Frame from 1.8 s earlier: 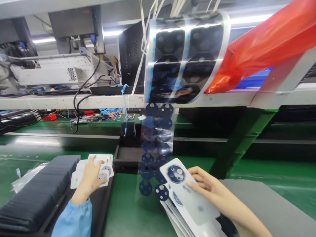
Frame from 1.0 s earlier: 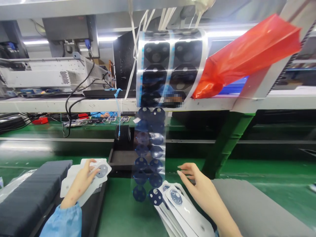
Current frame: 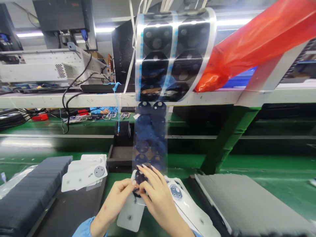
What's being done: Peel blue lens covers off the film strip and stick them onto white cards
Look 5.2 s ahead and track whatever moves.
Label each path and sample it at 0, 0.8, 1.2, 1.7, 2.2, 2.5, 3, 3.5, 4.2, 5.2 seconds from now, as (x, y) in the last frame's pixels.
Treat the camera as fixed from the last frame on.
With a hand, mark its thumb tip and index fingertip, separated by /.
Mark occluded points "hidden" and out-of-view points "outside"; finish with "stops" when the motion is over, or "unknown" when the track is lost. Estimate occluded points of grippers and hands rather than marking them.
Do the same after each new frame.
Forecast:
white card: (132, 208) (131, 210) (133, 209) (135, 206) (126, 195) (112, 180) (115, 193) (116, 196) (141, 217) (142, 221)
blue lens cover: (138, 190) (137, 193) (136, 193) (135, 190) (133, 196) (143, 206) (146, 197) (149, 192) (149, 204) (148, 205)
left hand: (139, 181)/(140, 194) (137, 181)/(139, 192) (137, 183)/(139, 191) (138, 182)/(138, 191) (128, 173)/(127, 181) (114, 168)/(115, 167) (110, 194)/(115, 186) (110, 201)/(116, 195) (139, 201)/(137, 184) (141, 207)/(144, 187)
right hand: (144, 185)/(140, 191) (142, 185)/(139, 184) (143, 187)/(135, 183) (146, 196)/(137, 190) (136, 201)/(137, 201) (141, 202)/(150, 199) (145, 202)/(154, 190) (148, 201)/(156, 173) (144, 202)/(151, 207) (144, 201)/(151, 207)

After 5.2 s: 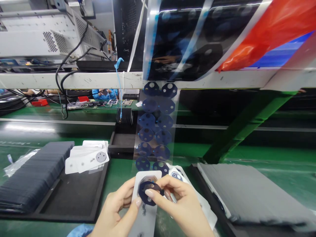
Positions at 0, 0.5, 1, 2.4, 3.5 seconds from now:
white card: (145, 209) (145, 208) (145, 208) (148, 207) (194, 192)
blue lens cover: (151, 193) (150, 192) (151, 191) (147, 187) (193, 174)
left hand: (144, 195)/(147, 175) (143, 194)/(146, 174) (142, 195)/(148, 174) (149, 191)/(143, 180) (100, 152)/(101, 145)
right hand: (147, 190)/(154, 195) (146, 188)/(153, 194) (148, 187)/(155, 195) (149, 180)/(145, 176) (189, 166)/(186, 172)

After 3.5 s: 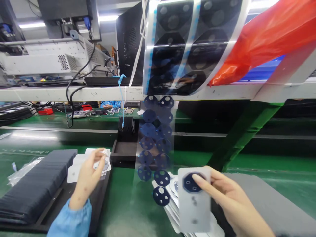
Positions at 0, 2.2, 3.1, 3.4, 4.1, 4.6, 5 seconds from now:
white card: (195, 200) (203, 212) stops
white card: (88, 169) (120, 178) (153, 215) (153, 215) (153, 215) stops
blue lens cover: (194, 182) (185, 193) stops
blue lens cover: (161, 196) hidden (154, 198) (154, 197) (154, 197) (151, 196) (149, 192)
left hand: (104, 159)/(105, 153) (122, 166)/(122, 165) (148, 200)/(149, 178) (149, 201)/(148, 178) (149, 202)/(149, 179) (147, 202)/(144, 181) (147, 199)/(136, 183)

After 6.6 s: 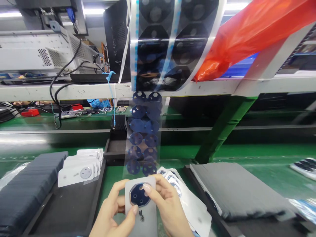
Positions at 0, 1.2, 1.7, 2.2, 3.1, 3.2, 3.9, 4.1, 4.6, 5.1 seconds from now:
white card: (142, 212) hidden (182, 204) stops
white card: (76, 174) (73, 176) (69, 168) (111, 199) (129, 214) (130, 216) (111, 205) (113, 196) (127, 207) (125, 208)
blue lens cover: (140, 194) hidden (175, 191) stops
blue lens cover: (133, 167) (133, 167) (133, 167) (133, 167) (133, 175) (133, 176) (135, 197) (144, 192) (130, 192) (130, 194)
left hand: (138, 200)/(132, 185) (90, 166)/(87, 162) (83, 156)/(78, 159) (122, 176)/(127, 166) (138, 208)/(132, 172) (138, 208)/(132, 173) (119, 174)/(122, 164) (111, 168)/(112, 160) (119, 178)/(122, 172) (119, 181)/(127, 172)

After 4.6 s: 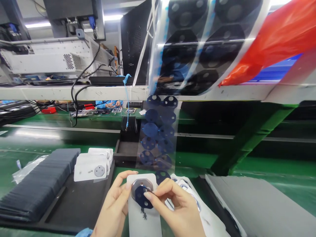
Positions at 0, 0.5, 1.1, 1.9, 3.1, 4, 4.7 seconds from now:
white card: (144, 212) (144, 214) (144, 214) (144, 213) (147, 215) (147, 217) (148, 218)
left hand: (134, 180)/(136, 174) (135, 183)/(142, 175) (135, 183)/(142, 175) (134, 186)/(140, 175) (138, 192)/(126, 166) (142, 196)/(131, 167) (140, 203)/(131, 170)
right hand: (147, 191)/(156, 201) (147, 192)/(155, 205) (147, 192)/(154, 202) (146, 191)/(151, 202) (152, 182)/(148, 179) (153, 183)/(149, 180) (138, 201)/(147, 178)

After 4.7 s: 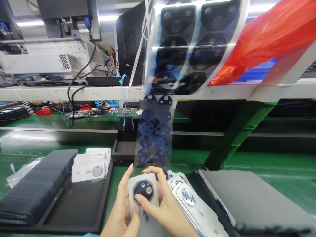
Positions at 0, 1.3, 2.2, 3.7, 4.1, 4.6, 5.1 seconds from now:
white card: (146, 211) (197, 205) hidden (209, 209) stops
white card: (88, 172) (88, 170) (90, 160) (135, 185) (145, 192) stops
blue lens cover: (144, 191) (192, 191) hidden (201, 194) stops
blue lens cover: (159, 175) (159, 175) (158, 173) (156, 184) (144, 179) stops
left hand: (138, 197)/(129, 167) (97, 170)/(97, 161) (96, 155)/(91, 155) (128, 167)/(124, 161) (134, 175)/(130, 168) (133, 178)/(133, 166) (137, 180)/(139, 169)
right hand: (137, 195)/(145, 174) (195, 204)/(196, 187) (158, 178)/(161, 156) (157, 182)/(160, 166) (144, 184)/(152, 179) (145, 183)/(154, 180) (147, 183)/(154, 182)

